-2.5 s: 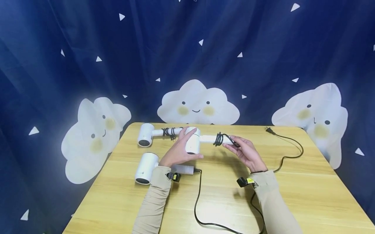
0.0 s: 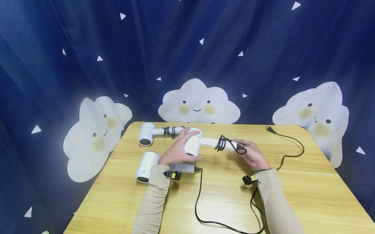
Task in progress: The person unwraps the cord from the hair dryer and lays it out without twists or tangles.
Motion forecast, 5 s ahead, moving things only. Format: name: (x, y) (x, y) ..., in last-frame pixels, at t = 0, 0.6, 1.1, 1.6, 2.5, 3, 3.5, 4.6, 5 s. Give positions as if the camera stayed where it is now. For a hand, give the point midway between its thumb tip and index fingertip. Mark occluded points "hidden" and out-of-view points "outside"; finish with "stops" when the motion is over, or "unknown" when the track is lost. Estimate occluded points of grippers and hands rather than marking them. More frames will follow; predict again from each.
right hand: (233, 144) (241, 135) (245, 133) (246, 137) (246, 156) (245, 162) (244, 163) (246, 152) (248, 146)

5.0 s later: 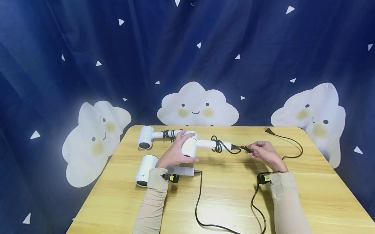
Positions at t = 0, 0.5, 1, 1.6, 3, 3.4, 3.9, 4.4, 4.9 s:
right hand: (247, 148) (250, 140) (253, 135) (255, 133) (249, 141) (247, 147) (245, 153) (243, 158) (243, 158)

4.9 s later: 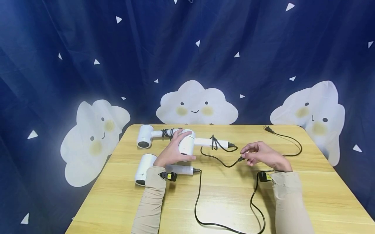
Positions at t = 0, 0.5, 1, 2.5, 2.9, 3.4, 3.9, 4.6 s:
right hand: (242, 157) (242, 152) (242, 149) (250, 133) (245, 139) (240, 152) (239, 152) (241, 155)

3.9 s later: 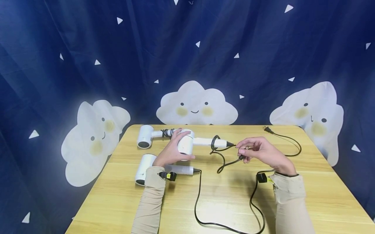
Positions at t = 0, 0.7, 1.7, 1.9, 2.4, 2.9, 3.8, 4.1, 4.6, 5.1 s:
right hand: (239, 152) (241, 155) (243, 146) (242, 146) (241, 140) (243, 133) (239, 136) (240, 138) stops

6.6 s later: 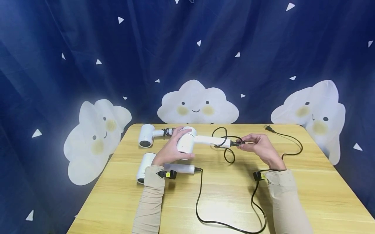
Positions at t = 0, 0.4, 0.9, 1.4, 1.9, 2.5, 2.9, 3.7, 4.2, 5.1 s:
white hair dryer with black cord: (193, 140) (196, 142) (200, 145) (199, 145) (196, 141) (194, 137) (192, 137) (195, 140) (192, 139) (185, 132)
left hand: (192, 143) (195, 145) (199, 149) (199, 148) (195, 144) (193, 140) (192, 140) (195, 144) (191, 143) (183, 136)
right hand: (239, 144) (239, 137) (243, 136) (247, 140) (248, 164) (236, 172) (238, 158) (235, 139) (249, 131) (235, 140)

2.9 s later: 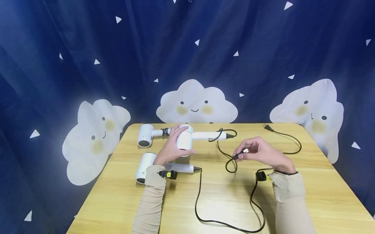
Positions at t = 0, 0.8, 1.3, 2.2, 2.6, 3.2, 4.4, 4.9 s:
white hair dryer with black cord: (190, 136) (194, 139) (191, 139) (184, 131) (187, 133) (187, 138) (172, 140) (173, 145)
left hand: (191, 140) (193, 144) (190, 143) (182, 136) (185, 138) (186, 142) (171, 142) (172, 147)
right hand: (236, 157) (234, 138) (247, 130) (234, 140) (225, 143) (240, 129) (358, 125) unknown

